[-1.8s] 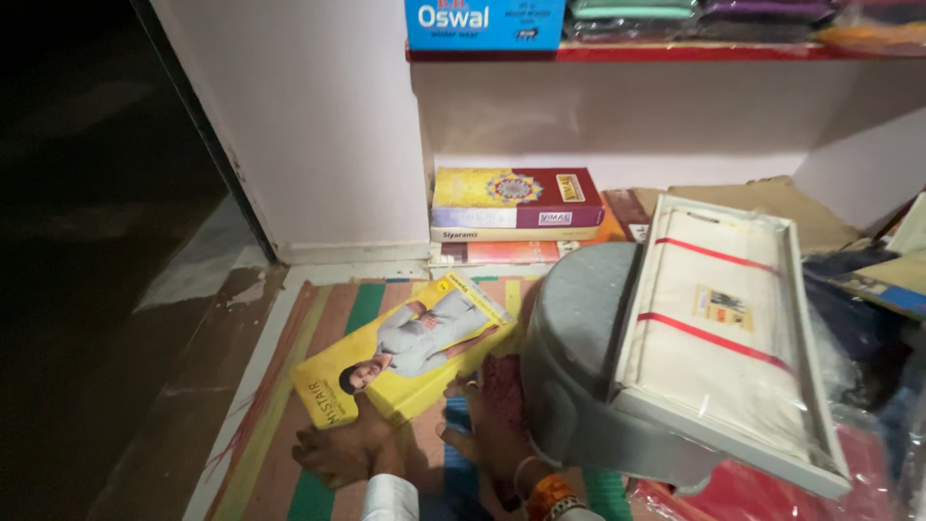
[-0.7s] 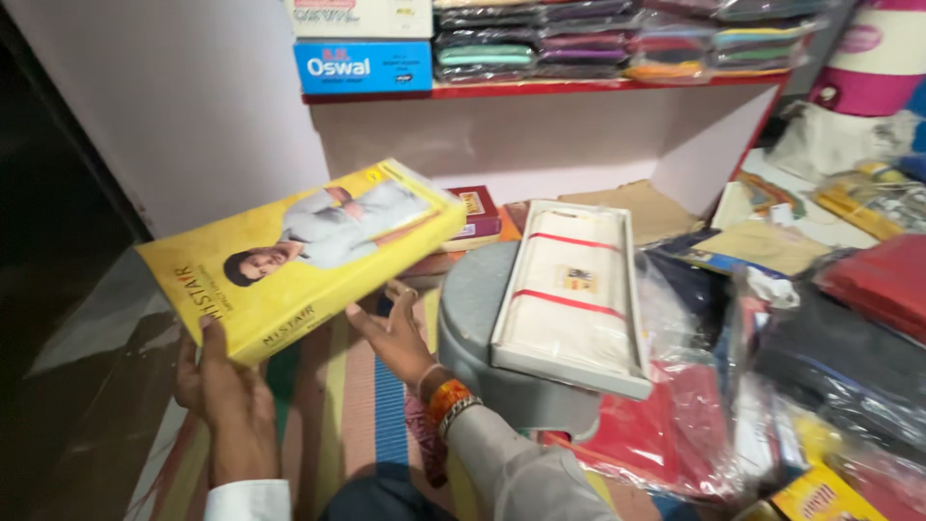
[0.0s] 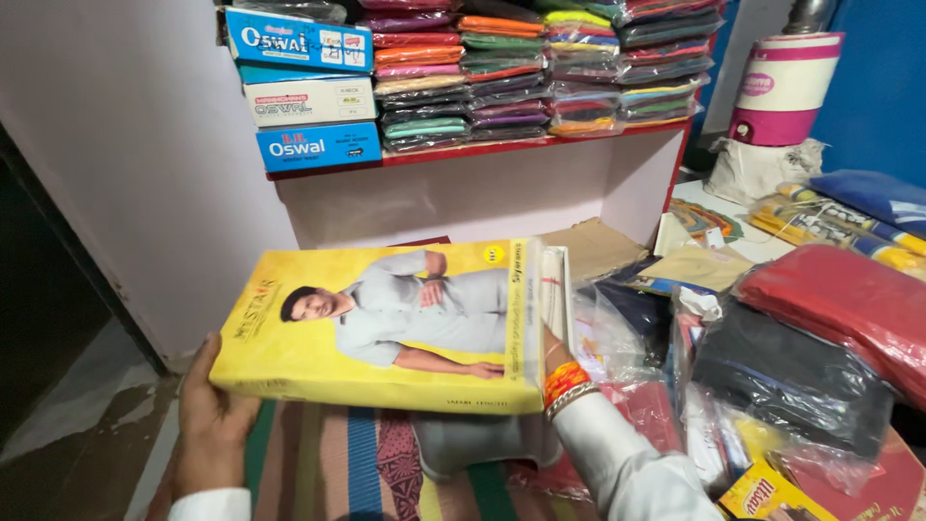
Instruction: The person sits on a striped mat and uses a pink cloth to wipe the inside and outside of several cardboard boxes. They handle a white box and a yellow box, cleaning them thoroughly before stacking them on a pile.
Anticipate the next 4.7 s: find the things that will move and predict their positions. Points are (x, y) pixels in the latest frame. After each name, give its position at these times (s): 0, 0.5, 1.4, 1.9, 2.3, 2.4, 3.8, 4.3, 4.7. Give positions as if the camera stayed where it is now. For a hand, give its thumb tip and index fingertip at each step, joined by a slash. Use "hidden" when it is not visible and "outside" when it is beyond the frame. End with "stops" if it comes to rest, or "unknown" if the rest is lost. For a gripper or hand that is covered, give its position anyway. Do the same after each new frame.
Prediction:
yellow Mistair box lid: (383, 321) (419, 320) (559, 282) (509, 299) (516, 309) (517, 315) (508, 318) (504, 341) (513, 347)
white box tray with fabric: (556, 297) (556, 297) (556, 297) (556, 297) (556, 297) (512, 399) hidden hidden hidden
left hand: (210, 335)/(231, 322) (239, 287)/(272, 278) (370, 324)/(381, 327) (449, 321)/(445, 325) (460, 328)/(450, 319) (460, 331)/(452, 323) (470, 378)/(436, 361) (386, 348)/(362, 344) (395, 409)/(379, 405)
right hand: (504, 290)/(475, 292) (565, 280)/(527, 277) (612, 292)/(595, 284) (552, 308)/(545, 301) (565, 315)/(582, 308) (568, 325)/(583, 318) (544, 329)/(547, 324) (557, 327)/(563, 328) (564, 342)/(572, 341)

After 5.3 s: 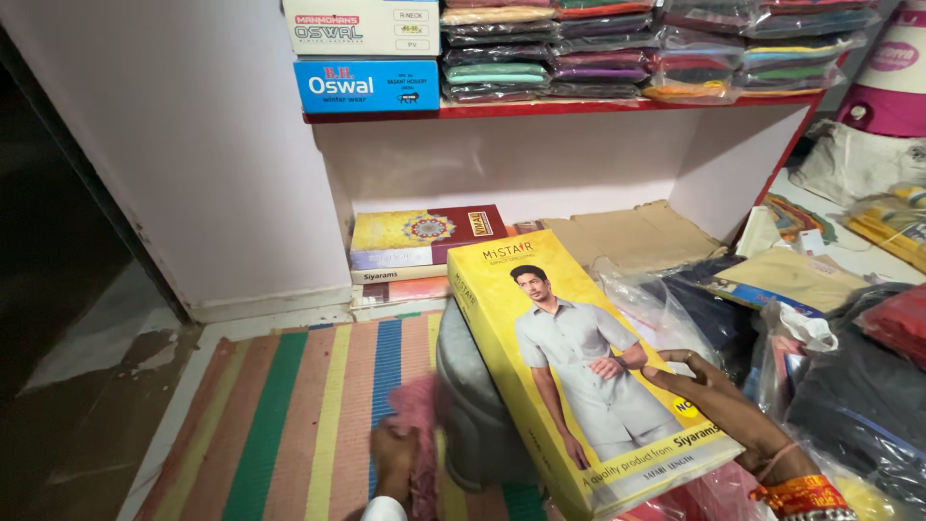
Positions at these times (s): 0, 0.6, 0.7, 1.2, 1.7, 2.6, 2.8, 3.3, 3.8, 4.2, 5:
yellow Mistair box lid: (579, 362) (579, 360) (575, 358) (569, 354) (551, 340) (556, 348) (542, 348) (560, 351) (557, 342) (556, 344) (564, 338)
pink patterned cloth: (417, 427) (455, 277) (574, 297) (606, 329) (728, 380) (614, 310) (693, 360) (562, 274) (544, 260) (664, 304) (626, 264)
left hand: (414, 424)/(396, 425) (463, 300)/(419, 254) (541, 331)/(515, 270) (583, 329)/(573, 287) (704, 421)/(704, 362) (608, 341)/(597, 316) (696, 402)/(685, 351) (558, 290)/(545, 257) (544, 289)/(529, 268) (662, 336)/(648, 302) (613, 266)/(605, 257)
right hand: (645, 368)/(646, 362) (654, 351)/(638, 355) (675, 348)/(645, 355) (689, 402)/(677, 365) (709, 370)/(684, 364) (695, 346)/(681, 351) (698, 351)/(675, 350) (691, 352)/(677, 357) (686, 346)/(674, 352) (676, 365)/(678, 363) (673, 344)/(688, 335)

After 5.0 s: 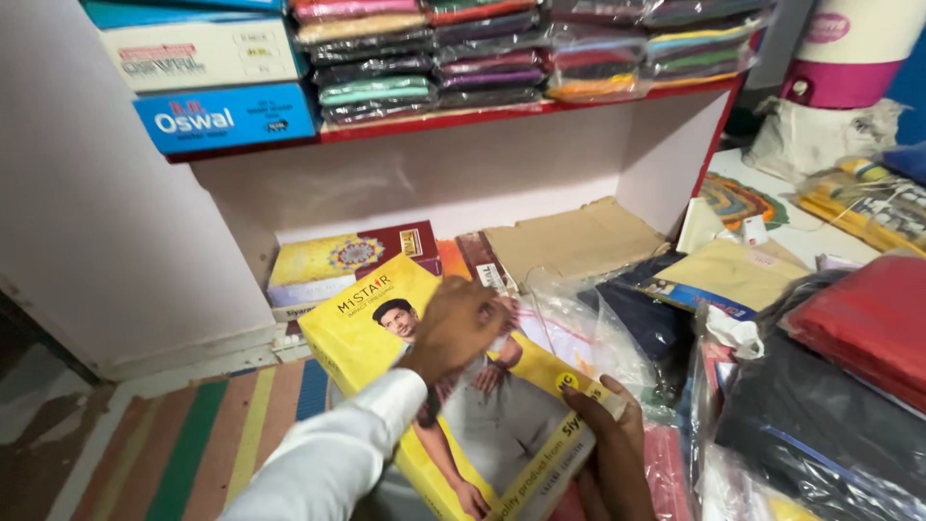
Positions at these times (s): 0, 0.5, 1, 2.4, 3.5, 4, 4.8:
yellow Mistair box lid: (460, 394) (459, 341) (437, 351) (459, 337) (474, 364) (462, 370) (466, 360)
pink patterned cloth: (485, 326) (582, 384) (490, 278) (346, 351) (415, 372) (398, 388) (553, 406)
left hand: (504, 310)/(500, 297) (630, 353)/(603, 317) (513, 284)/(515, 276) (308, 288)/(328, 290) (447, 383)/(418, 355) (416, 365)/(388, 335) (572, 373)/(553, 335)
right hand: (573, 394)/(598, 376) (575, 392)/(651, 320) (527, 369)/(559, 332) (567, 343)/(584, 318) (581, 399)/(560, 387) (574, 401)/(552, 391) (617, 394)/(568, 381)

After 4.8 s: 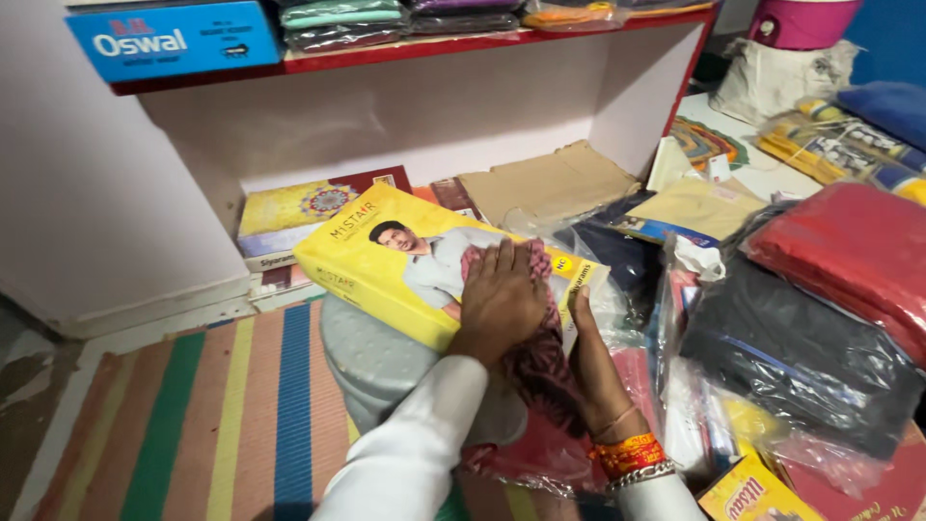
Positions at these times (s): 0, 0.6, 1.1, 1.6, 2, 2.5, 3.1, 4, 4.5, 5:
yellow Mistair box lid: (446, 272) (449, 275) (450, 290) (473, 227) (301, 83) (305, 42) outside (432, 312) (427, 314) (414, 325)
white box tray with fabric: hidden hidden hidden (483, 289) (341, 261) (317, 184) (330, 198) (444, 291) (449, 321) (406, 317)
pink patterned cloth: (528, 311) (568, 341) (479, 379) (296, 346) outside outside (112, 2) (423, 326) (481, 227) (470, 328)
left hand: (545, 279)/(527, 247) (570, 377)/(581, 321) (460, 397)/(481, 347) (315, 341)/(269, 178) outside (557, 6)/outside outside (430, 374)/(422, 311) (491, 235)/(477, 199) (480, 365)/(489, 332)
right hand: (586, 291)/(542, 289) (613, 283)/(556, 288) (572, 297)/(548, 288) (536, 306)/(594, 174) (404, 207)/(461, 74) (461, 124)/(502, 70) (339, 125)/(375, 47) (541, 263)/(539, 273) (536, 264)/(533, 273) (565, 259)/(533, 275)

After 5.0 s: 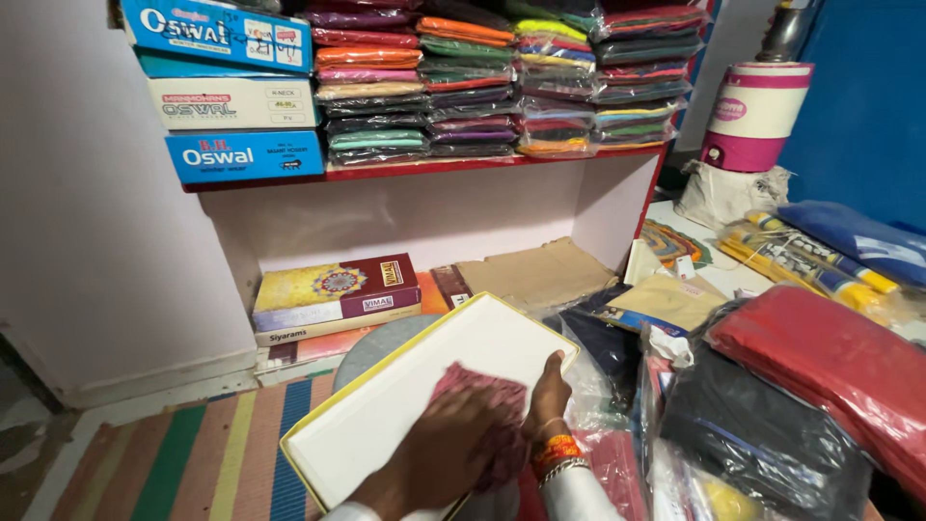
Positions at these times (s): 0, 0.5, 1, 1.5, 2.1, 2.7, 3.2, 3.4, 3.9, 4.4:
yellow Mistair box lid: (427, 405) (437, 404) (425, 419) (464, 404) (470, 402) (477, 373) (405, 309) (394, 304) (404, 298) (362, 274)
white box tray with fabric: (420, 398) (458, 390) (432, 406) (452, 406) (458, 405) (445, 357) hidden hidden hidden hidden
pink patterned cloth: (485, 405) (420, 378) (529, 364) (321, 437) (225, 493) (298, 486) (295, 441) (289, 437) (273, 356) (274, 289)
left hand: (493, 439)/(500, 410) (443, 408)/(436, 361) (547, 399)/(554, 362) (320, 458)/(317, 411) (242, 480)/(226, 431) (296, 469)/(282, 402) (306, 407)/(298, 377) (296, 390)/(298, 371) (275, 329)/(284, 324) (273, 275)/(261, 285)
right hand: (562, 349)/(534, 362) (559, 361)/(517, 365) (575, 353)/(526, 357) (525, 380)/(514, 383) (560, 397)/(596, 368) (565, 342)/(589, 307) (499, 302)/(526, 289) (501, 310)/(514, 308) (481, 275)/(483, 287) (421, 270)/(419, 269)

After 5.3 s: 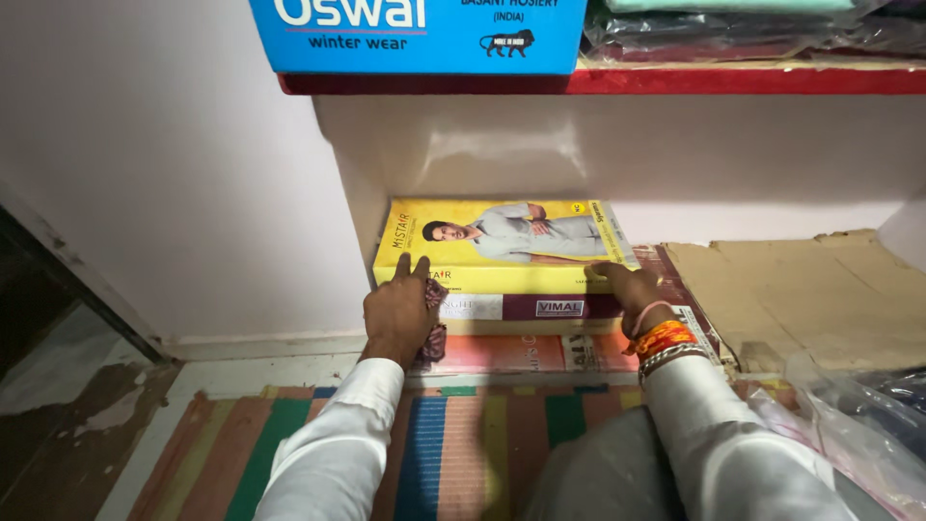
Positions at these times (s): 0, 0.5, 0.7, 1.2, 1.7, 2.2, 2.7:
pink patterned cloth: (431, 318) (420, 360) (399, 374) outside outside outside hidden
left hand: (435, 305)/(420, 259) (398, 331)/(410, 328) (350, 347)/(379, 330) outside outside outside unknown
right hand: (589, 263)/(600, 274) (566, 263)/(590, 232) (487, 295)/(498, 274) outside unknown

